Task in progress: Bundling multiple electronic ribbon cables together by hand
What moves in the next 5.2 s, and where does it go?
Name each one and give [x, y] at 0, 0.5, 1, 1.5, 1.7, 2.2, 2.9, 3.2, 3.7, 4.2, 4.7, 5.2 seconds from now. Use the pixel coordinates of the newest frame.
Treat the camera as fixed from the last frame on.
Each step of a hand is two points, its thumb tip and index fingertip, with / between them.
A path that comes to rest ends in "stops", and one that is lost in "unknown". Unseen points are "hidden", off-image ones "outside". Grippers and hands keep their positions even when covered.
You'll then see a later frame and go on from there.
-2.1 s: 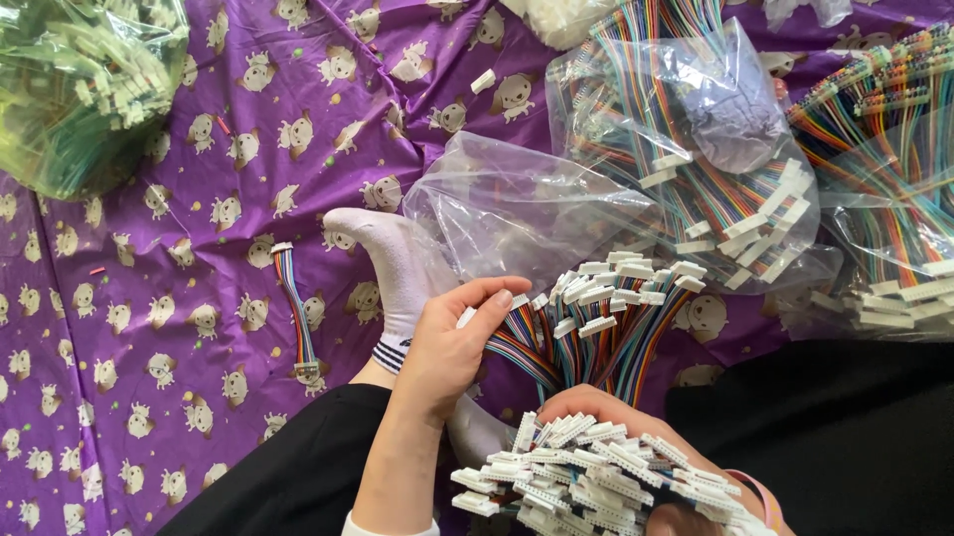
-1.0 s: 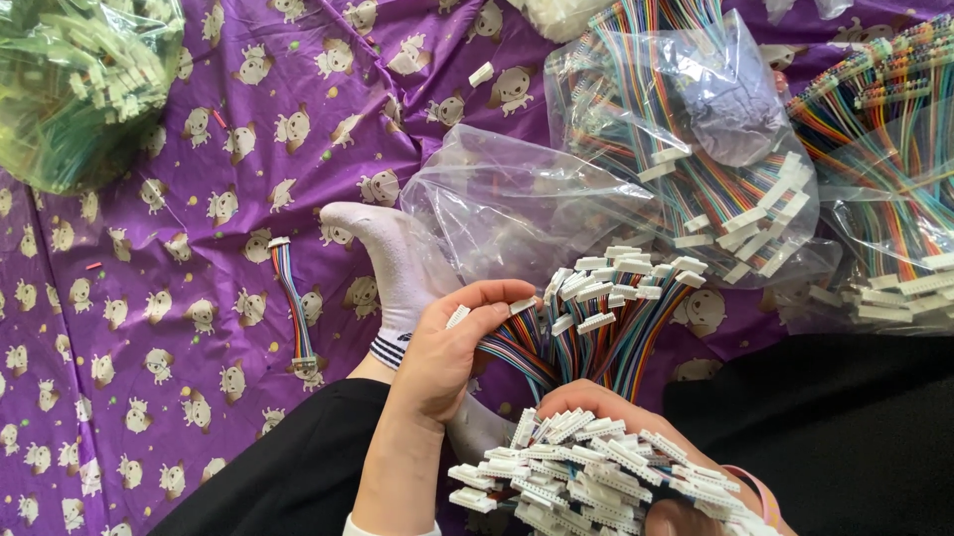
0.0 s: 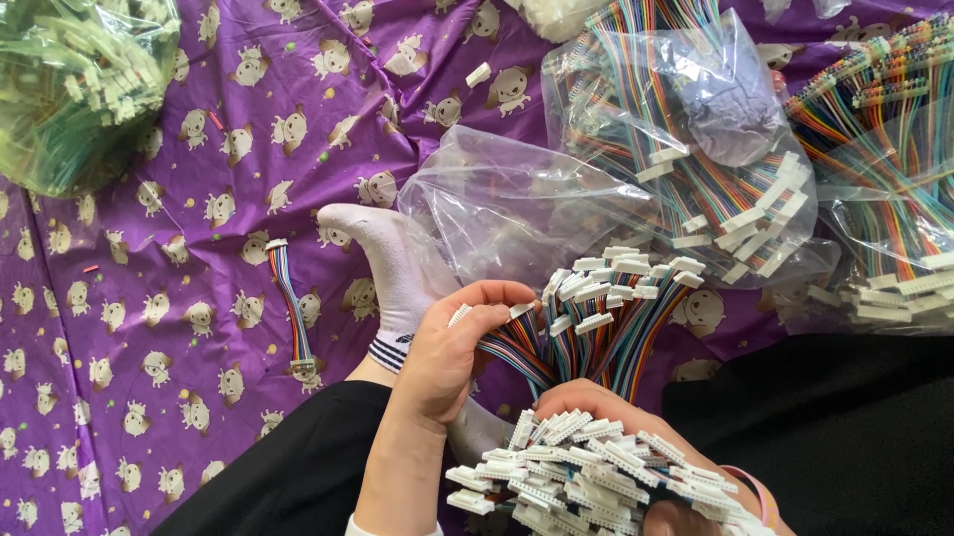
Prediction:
left hand: [502, 316]/[528, 300] [554, 325]/[540, 329] [523, 330]/[523, 329] [517, 347]/[527, 317] [502, 389]/[516, 345] [514, 423]/[546, 377] [580, 350]/[571, 344] [564, 324]/[566, 347] [591, 343]/[599, 326] [579, 330]/[580, 346] [575, 356]/[579, 368] [577, 299]/[574, 272]
right hand: [649, 518]/[536, 423] [658, 527]/[536, 420] [658, 526]/[542, 422] [632, 521]/[542, 428] [559, 438]/[533, 367] [614, 517]/[543, 437] [539, 428]/[506, 379] outside/[535, 400] [600, 522]/[540, 405] [615, 518]/[549, 393] [678, 521]/[596, 326] [638, 512]/[566, 398]

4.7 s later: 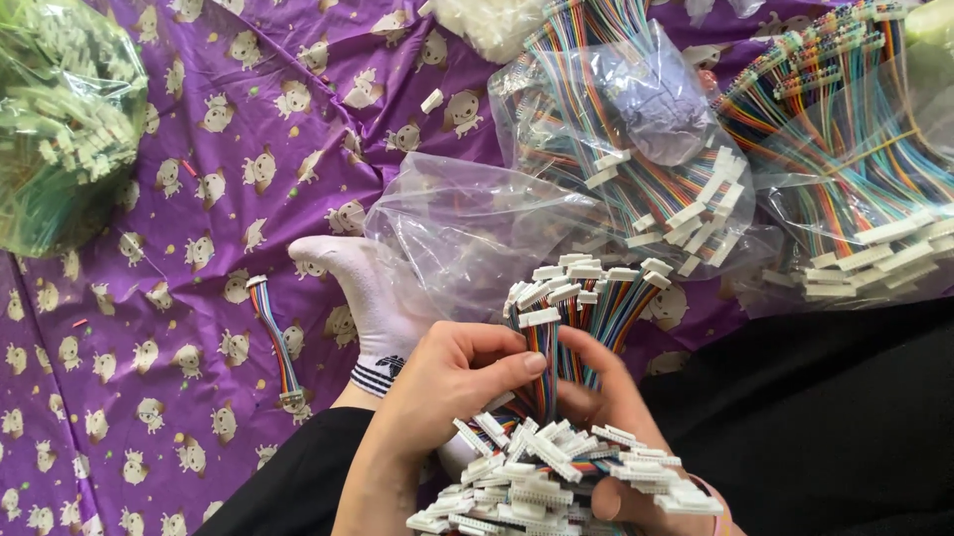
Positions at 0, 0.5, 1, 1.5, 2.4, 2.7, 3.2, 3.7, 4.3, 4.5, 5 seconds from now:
left hand: [534, 368]/[541, 378] [527, 313]/[525, 288] [527, 290]/[533, 286] [528, 316]/[531, 306] [490, 367]/[502, 329] [487, 372]/[506, 353] [483, 316]/[495, 302] [477, 327]/[495, 305] [469, 335]/[490, 315] [467, 332]/[488, 306] [534, 325]/[539, 304]
right hand: [619, 521]/[554, 337] [583, 516]/[525, 410] [540, 501]/[500, 441] [563, 524]/[509, 427] [554, 466]/[527, 417] [550, 477]/[526, 436] [539, 478]/[506, 433] [526, 425]/[505, 344] [538, 409]/[519, 381] [547, 396]/[530, 379] outside/[508, 419]

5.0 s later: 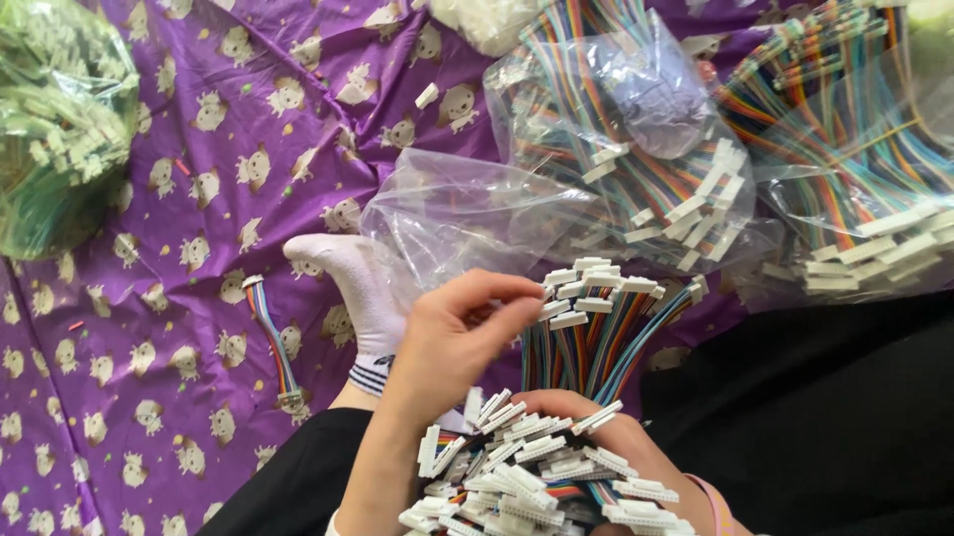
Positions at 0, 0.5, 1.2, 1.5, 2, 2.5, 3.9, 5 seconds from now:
left hand: [540, 319]/[545, 298] [555, 339]/[567, 310] [540, 323]/[531, 304] [521, 329]/[515, 323] [535, 337]/[530, 317] [503, 388]/[516, 372] [503, 354]/[502, 357] [504, 369]/[523, 354]
right hand: outside/[513, 413] [553, 479]/[525, 422] [549, 463]/[525, 425] [542, 499]/[520, 398] [547, 463]/[521, 413] [545, 424]/[530, 369] [546, 481]/[513, 428] [540, 465]/[517, 413]

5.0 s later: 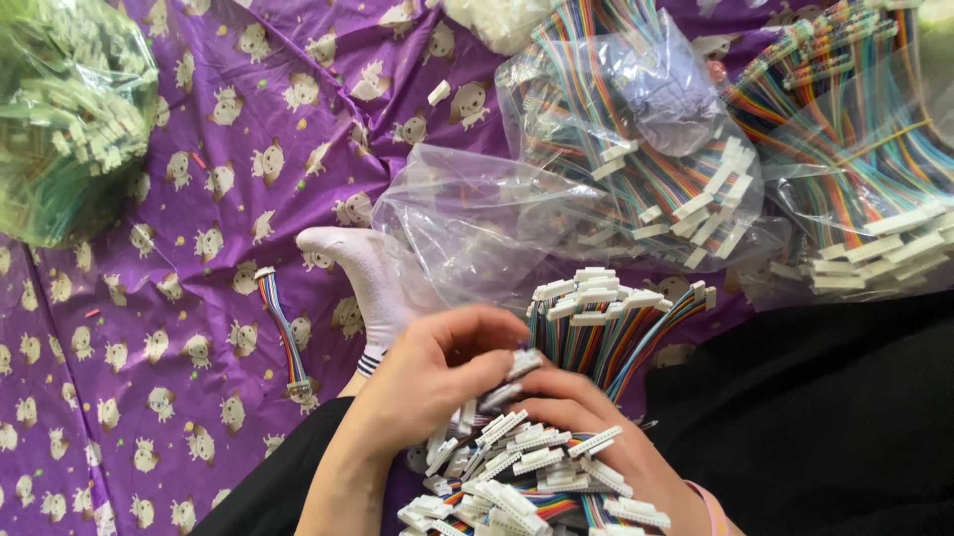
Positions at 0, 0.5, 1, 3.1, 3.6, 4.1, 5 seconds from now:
bundle of rainbow ribbon cables with white connectors: [552, 420] [522, 473] [538, 517] [535, 527] [518, 518] outside [484, 530]
single rainbow ribbon cable: hidden [619, 396] [648, 490] [684, 534] [658, 486] [665, 474] [660, 469]
single rainbow ribbon cable: hidden [641, 426] outside outside [751, 523] [752, 504] [759, 473]
left hand: [503, 368]/[522, 354] [504, 476]/[545, 351] [540, 531]/[560, 481] [433, 328]/[355, 288] [422, 331]/[357, 281] [491, 529]/[498, 477] [460, 508]/[467, 467]
right hand: [537, 463]/[515, 411] outside/[464, 525] outside [749, 477]/outside outside outside [664, 497]/[652, 474]

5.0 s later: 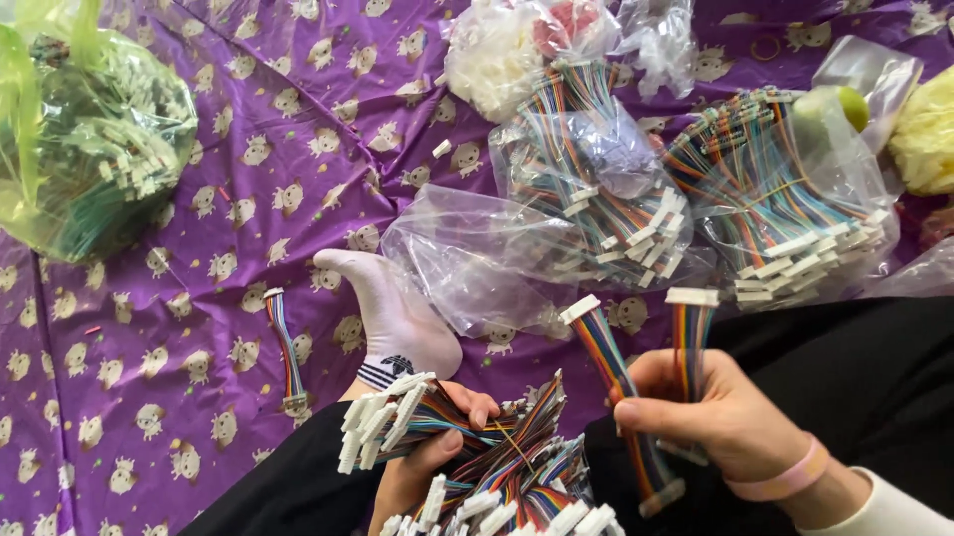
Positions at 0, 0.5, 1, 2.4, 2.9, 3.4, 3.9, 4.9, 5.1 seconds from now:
bundle of rainbow ribbon cables with white connectors: [480, 454] [502, 450] [536, 459] [605, 470] [607, 467] [608, 468] [607, 470] [600, 477] [600, 475]
single rainbow ribbon cable: [620, 395] [604, 392] [599, 376] [577, 317] stops
single rainbow ribbon cable: [689, 365] [672, 364] [659, 373] [599, 308] stops
left hand: [461, 434]/[465, 405] [483, 433]/[487, 401] [518, 439]/[524, 409] [581, 447]/[562, 403] [581, 451]/[558, 397] [579, 449]/[559, 402] [573, 444]/[561, 401] [579, 453]/[549, 404] [575, 449]/[549, 404]
right hand: [624, 418]/[614, 404] [608, 423]/[591, 396] [599, 397]/[587, 377] [626, 365]/[572, 350] [627, 352]/[603, 364] [621, 354]/[605, 354] [614, 388]/[607, 368] [606, 400]/[585, 351] [605, 395]/[587, 348]

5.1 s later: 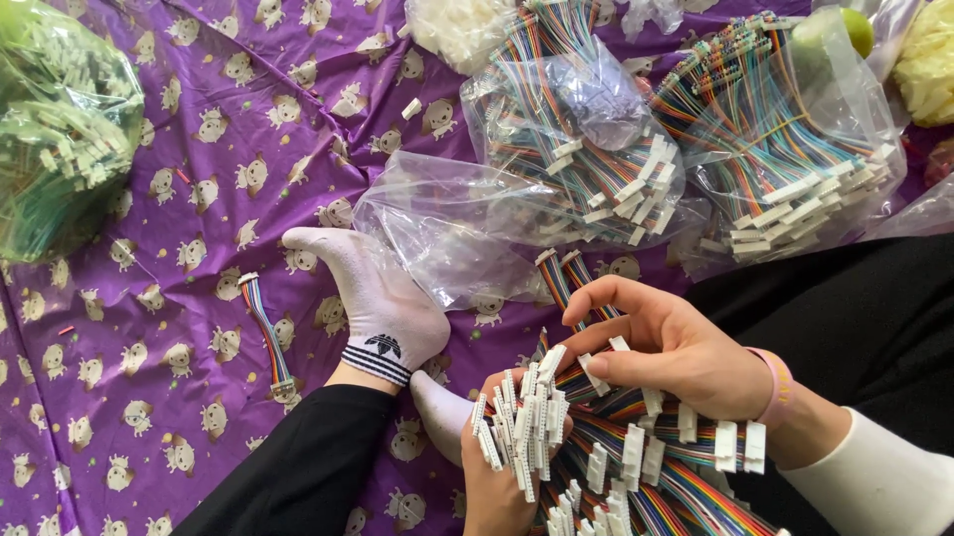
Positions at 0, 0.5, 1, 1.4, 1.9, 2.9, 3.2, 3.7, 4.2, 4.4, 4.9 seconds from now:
bundle of rainbow ribbon cables with white connectors: [596, 451] [596, 448] [597, 449] [598, 449] [599, 451] [615, 460] [612, 459] [615, 454] stops
right hand: [598, 369]/[576, 321] [598, 368]/[576, 327] [596, 366]/[565, 321] [590, 368]/[559, 349] [587, 335]/[566, 337] [604, 359]/[585, 355] [608, 350]/[579, 337] [606, 345]/[584, 339] [609, 346]/[584, 352] [608, 345]/[573, 336] [606, 347]/[576, 350]

